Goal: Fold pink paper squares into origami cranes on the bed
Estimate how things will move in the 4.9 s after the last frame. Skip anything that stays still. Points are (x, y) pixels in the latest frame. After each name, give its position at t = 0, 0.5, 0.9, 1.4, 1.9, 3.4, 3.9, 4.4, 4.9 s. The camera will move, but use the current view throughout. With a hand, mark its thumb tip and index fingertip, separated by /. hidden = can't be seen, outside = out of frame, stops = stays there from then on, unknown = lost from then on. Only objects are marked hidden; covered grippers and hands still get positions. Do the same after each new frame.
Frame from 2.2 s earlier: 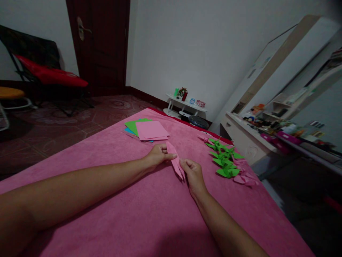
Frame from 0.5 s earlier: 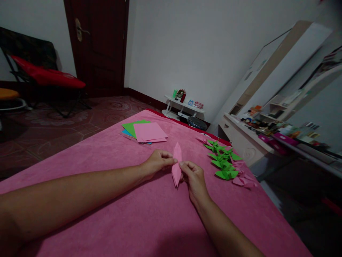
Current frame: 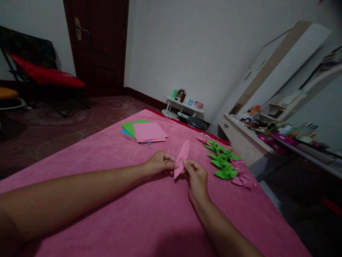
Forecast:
left hand: (181, 166)/(176, 169) (178, 156)/(177, 167) (177, 157)/(174, 166) (177, 157)/(175, 168) (176, 157)/(176, 168) (178, 162)/(176, 160) (177, 162)/(177, 161) (180, 162)/(176, 160) (180, 164)/(176, 161)
right hand: (185, 161)/(183, 165) (182, 162)/(181, 168) (181, 163)/(180, 169) (183, 162)/(184, 162) (183, 162)/(183, 162) (181, 164)/(184, 165) (181, 164)/(184, 163) (181, 164)/(184, 162) (182, 164)/(187, 158)

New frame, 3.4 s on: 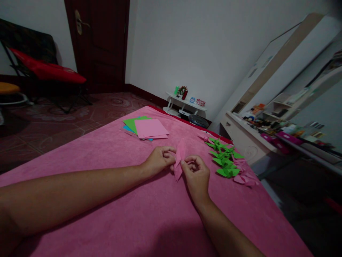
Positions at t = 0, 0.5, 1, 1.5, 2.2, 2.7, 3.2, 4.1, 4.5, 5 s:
partly folded pink paper crane: (180, 160) (180, 159) (180, 160) (181, 161) (180, 159) (180, 159) (180, 157) (181, 156) (188, 158) (188, 157)
left hand: (180, 160)/(177, 157) (179, 159)/(179, 158) (182, 160)/(178, 158) (182, 161)/(178, 158) (181, 158)/(176, 158) (178, 159)/(176, 165) (178, 158)/(177, 167) (179, 161)/(178, 155) (182, 164)/(185, 165) (180, 162)/(183, 162)
right hand: (183, 161)/(186, 162) (183, 161)/(186, 160) (183, 161)/(186, 159) (184, 161)/(189, 155) (183, 162)/(183, 164) (183, 162)/(182, 164) (184, 162)/(181, 161) (182, 161)/(184, 164) (183, 162)/(185, 161) (184, 163)/(184, 160)

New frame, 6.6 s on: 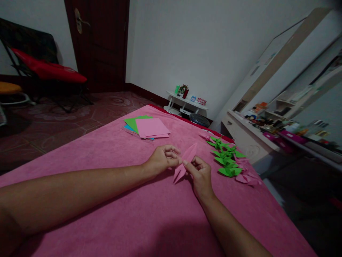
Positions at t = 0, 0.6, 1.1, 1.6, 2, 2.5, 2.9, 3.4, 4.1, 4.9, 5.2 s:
partly folded pink paper crane: (185, 163) (180, 165) (181, 167) (182, 169) (182, 172) (181, 169) (180, 166) (178, 164) (182, 165) (185, 154) (188, 150)
left hand: (183, 162)/(180, 155) (183, 160)/(178, 163) (183, 158)/(176, 162) (180, 152)/(176, 165) (185, 160)/(180, 165) (182, 166)/(181, 162) (178, 164)/(178, 160) (178, 163)/(177, 160) (184, 162)/(181, 161) unknown
right hand: (185, 161)/(189, 168) (180, 164)/(186, 170) (181, 164)/(182, 170) (183, 164)/(186, 172) (182, 165)/(184, 173) (184, 165)/(184, 173) (184, 165)/(183, 171) (182, 164)/(182, 168) (185, 160)/(185, 163) (187, 152)/(189, 156) (190, 149)/(189, 156)

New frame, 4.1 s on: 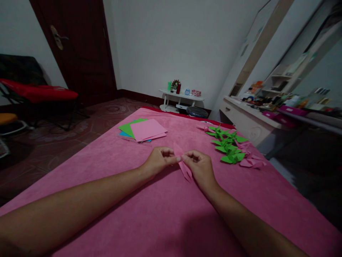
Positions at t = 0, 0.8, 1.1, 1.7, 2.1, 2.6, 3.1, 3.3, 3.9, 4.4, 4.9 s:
partly folded pink paper crane: (181, 161) (183, 149) (186, 145) (188, 146) (189, 146) (187, 150) (186, 154) (185, 155) (186, 154) (187, 149) (189, 149)
right hand: (183, 156)/(184, 159) (185, 147)/(188, 151) (187, 143)/(188, 150) (191, 143)/(191, 151) (197, 143)/(193, 152) (192, 149)/(191, 144) (188, 152)/(187, 153) (188, 152)/(187, 156) (192, 151)/(192, 155) (196, 151)/(194, 150) (201, 144)/(199, 142)

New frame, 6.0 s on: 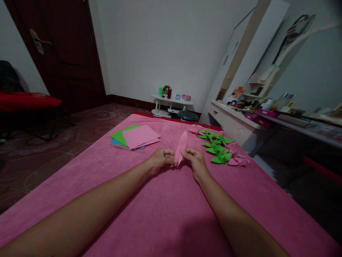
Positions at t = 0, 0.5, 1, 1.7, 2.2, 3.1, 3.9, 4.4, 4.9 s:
partly folded pink paper crane: (181, 148) (184, 149) (192, 148) (185, 149) (190, 147) (189, 149) (194, 150) (194, 147) (184, 153)
left hand: (180, 162)/(179, 159) (181, 158)/(179, 162) (182, 156)/(181, 161) (180, 158)/(179, 156) (182, 158)/(180, 159) (180, 159)/(175, 154) (178, 153)/(179, 158) (179, 150)/(181, 158) (181, 156)/(179, 162)
right hand: (182, 152)/(184, 156) (181, 152)/(183, 156) (187, 151)/(187, 152) (185, 149)/(187, 155) (186, 148)/(188, 157) (185, 150)/(188, 158) (192, 148)/(196, 155) (189, 147)/(190, 155) (182, 150)/(184, 158)

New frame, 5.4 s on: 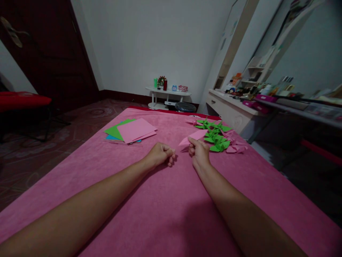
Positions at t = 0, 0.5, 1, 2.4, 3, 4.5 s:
partly folded pink paper crane: (192, 139) (178, 146) (173, 147) (167, 142) (167, 148) (172, 151)
left hand: (179, 150)/(176, 158) (175, 141)/(175, 151) (174, 144)/(168, 149) (172, 140)/(166, 148) (173, 141)/(166, 148) (174, 148)/(169, 153)
right hand: (191, 138)/(195, 145) (177, 147)/(183, 150) (171, 149)/(175, 153) (165, 153)/(169, 158) (167, 152)/(171, 157) (175, 146)/(177, 145)

